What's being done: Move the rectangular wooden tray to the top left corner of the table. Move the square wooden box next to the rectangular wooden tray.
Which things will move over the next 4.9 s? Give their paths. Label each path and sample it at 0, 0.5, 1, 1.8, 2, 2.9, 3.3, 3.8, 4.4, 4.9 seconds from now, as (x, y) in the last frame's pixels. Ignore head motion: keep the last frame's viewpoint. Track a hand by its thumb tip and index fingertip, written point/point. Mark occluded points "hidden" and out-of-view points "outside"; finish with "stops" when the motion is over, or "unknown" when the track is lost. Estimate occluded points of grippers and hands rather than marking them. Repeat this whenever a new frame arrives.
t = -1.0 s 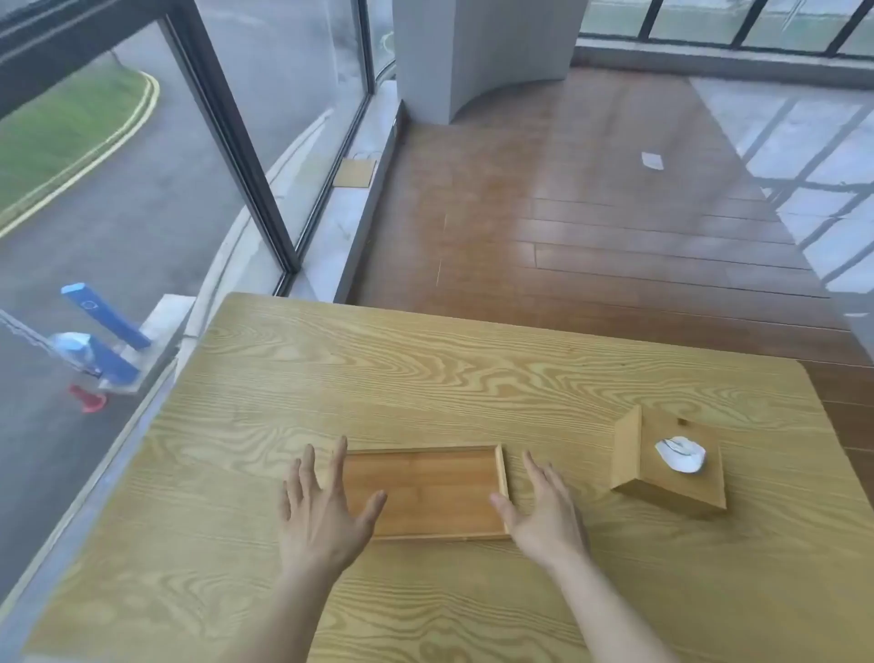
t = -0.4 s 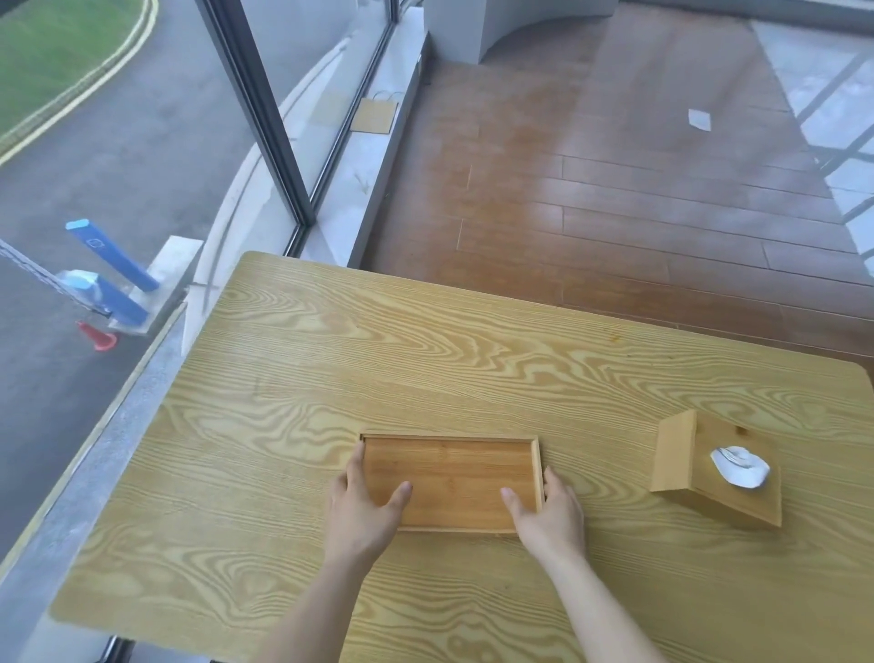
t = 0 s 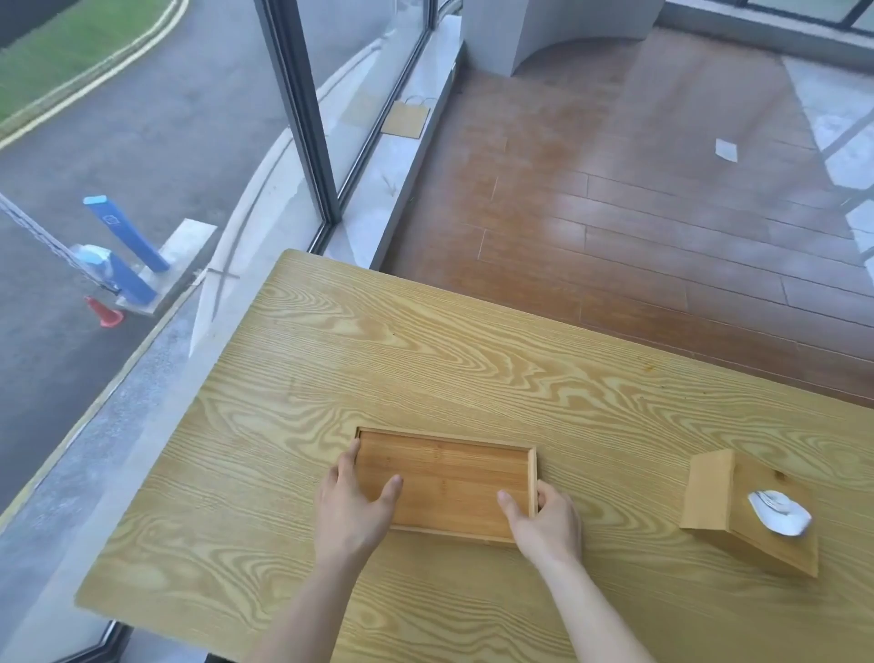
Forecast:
rectangular wooden tray: (444, 484) (307, 454) (227, 437) (234, 428) (235, 428) (225, 422) (256, 395) stops
left hand: (396, 476)/(353, 441) (251, 474)/(204, 460) (192, 492)/(160, 493) (237, 491)/(201, 454) (231, 488)/(200, 452) (220, 450)/(192, 414) (275, 382)/(252, 328) (469, 419)/(447, 345) (742, 512)/(696, 432) (789, 528)/(724, 464)
right hand: (500, 491)/(530, 485) (359, 436)/(398, 406) (246, 388)/(272, 341) (244, 466)/(249, 396) (248, 455)/(246, 393) (241, 441)/(262, 371) (312, 409)/(357, 346) (494, 443)/(549, 385) (812, 538)/(870, 514) (832, 535)/(830, 533)

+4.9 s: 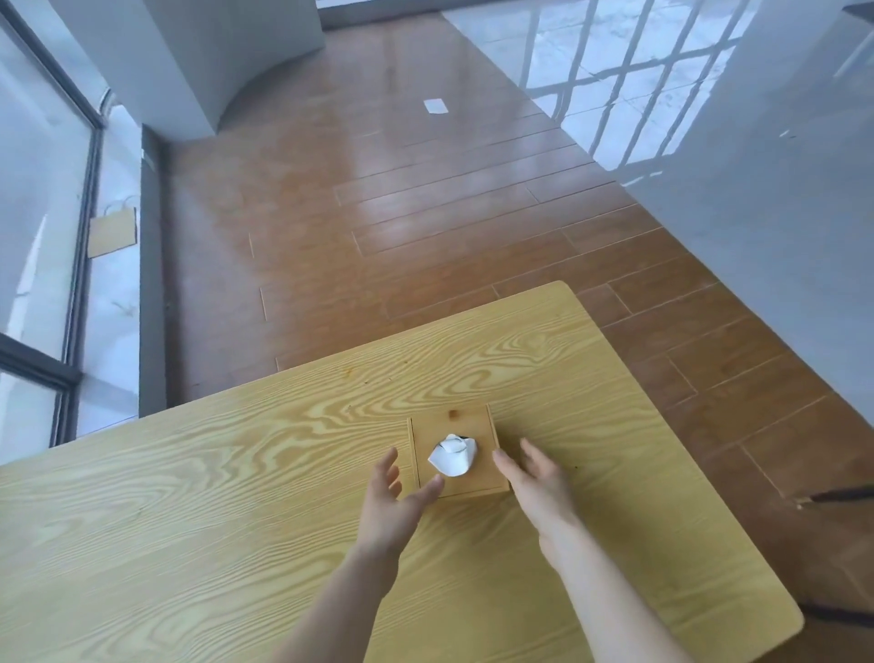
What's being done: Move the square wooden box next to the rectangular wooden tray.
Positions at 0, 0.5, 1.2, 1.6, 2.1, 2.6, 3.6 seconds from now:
square wooden tissue box: (455, 458) (453, 458) (344, 461) (161, 487) outside outside outside
left hand: (444, 478)/(398, 443) (454, 493)/(420, 449) (316, 508)/(283, 465) (78, 552)/(52, 506) outside outside outside
right hand: (493, 450)/(520, 434) (482, 467)/(489, 447) (357, 472)/(378, 448) (129, 504)/(164, 472) outside outside outside

